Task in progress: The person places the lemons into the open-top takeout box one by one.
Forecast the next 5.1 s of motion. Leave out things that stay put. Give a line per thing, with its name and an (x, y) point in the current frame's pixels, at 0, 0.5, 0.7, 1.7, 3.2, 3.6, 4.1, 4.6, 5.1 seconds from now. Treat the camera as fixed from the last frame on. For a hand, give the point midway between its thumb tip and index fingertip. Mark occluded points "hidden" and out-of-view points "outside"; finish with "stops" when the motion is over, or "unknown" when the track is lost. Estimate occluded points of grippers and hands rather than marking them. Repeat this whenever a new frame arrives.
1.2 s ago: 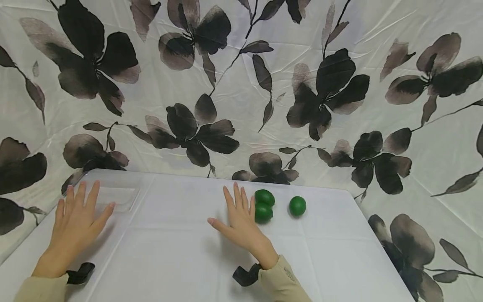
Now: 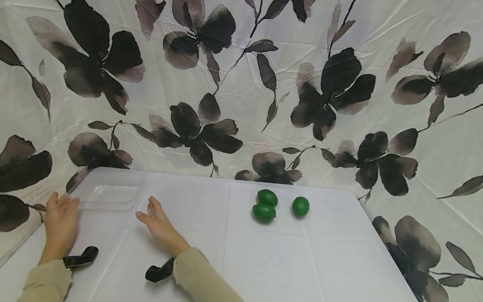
clear plastic takeout box: (109, 192) (109, 192) (110, 192) (112, 193) (161, 202) (175, 209) (192, 221) (211, 236) (224, 236)
left hand: (60, 195) (62, 195) (64, 194) (71, 194) (122, 197) (139, 197) (160, 196) (189, 202) (205, 200)
right hand: (140, 203) (130, 204) (129, 204) (129, 204) (174, 218) (184, 228) (195, 245) (199, 271) (208, 269)

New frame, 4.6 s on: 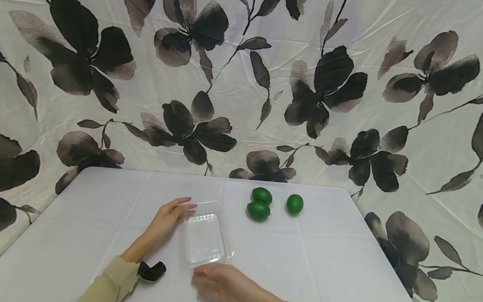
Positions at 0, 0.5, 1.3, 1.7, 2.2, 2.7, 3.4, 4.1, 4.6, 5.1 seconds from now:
clear plastic takeout box: (205, 235) (219, 235) stops
left hand: (182, 201) (199, 199) (197, 199) (197, 199) (207, 225) (207, 234) unknown
right hand: (193, 270) (202, 268) (203, 270) (228, 234) (258, 186) (257, 188) (244, 208) (245, 212) (244, 210) (240, 202)

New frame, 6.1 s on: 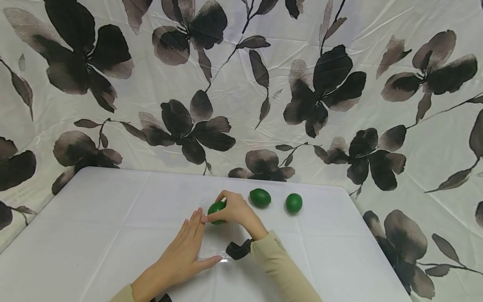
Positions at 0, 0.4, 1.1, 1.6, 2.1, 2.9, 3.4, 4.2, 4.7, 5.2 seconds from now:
green lemon: (217, 213) (217, 221) (214, 223) (214, 219) (215, 220) (220, 225) stops
right hand: (205, 210) (206, 216) (206, 215) (208, 213) (209, 213) (217, 203) (234, 177) (245, 189) (248, 194) (249, 196)

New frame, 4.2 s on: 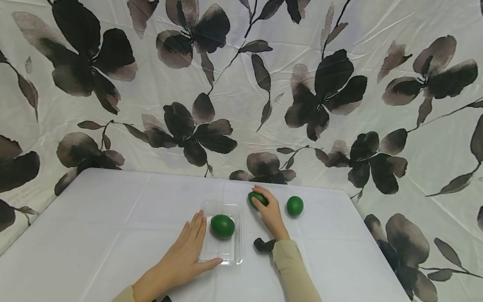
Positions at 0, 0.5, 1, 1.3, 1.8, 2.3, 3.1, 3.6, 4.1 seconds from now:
green lemon: (258, 200) (258, 201) (259, 201) (259, 201) (259, 195) (250, 192) (230, 238) (215, 248) (215, 249)
right hand: (247, 191) (249, 196) (250, 199) (250, 198) (250, 192) (239, 191) (217, 237) (218, 245) (217, 243)

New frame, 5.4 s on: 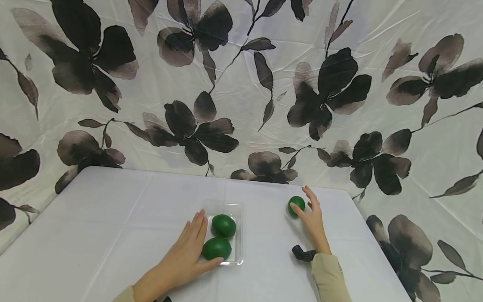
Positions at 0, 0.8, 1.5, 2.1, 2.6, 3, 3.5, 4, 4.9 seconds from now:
green lemon: (297, 206) (297, 207) (296, 206) (283, 200) (261, 205) (239, 225) (234, 228) (233, 228) (231, 232)
right hand: (289, 194) (284, 203) (284, 202) (271, 197) (249, 204) (228, 226) (221, 230) stops

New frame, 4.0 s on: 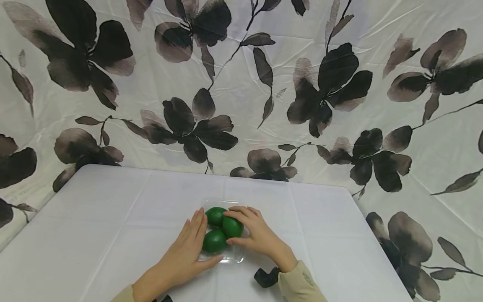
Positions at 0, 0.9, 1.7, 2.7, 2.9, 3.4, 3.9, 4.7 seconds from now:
right hand: (218, 226) (218, 230) (220, 231) (220, 229) (220, 229) (221, 228) (218, 225) (210, 217)

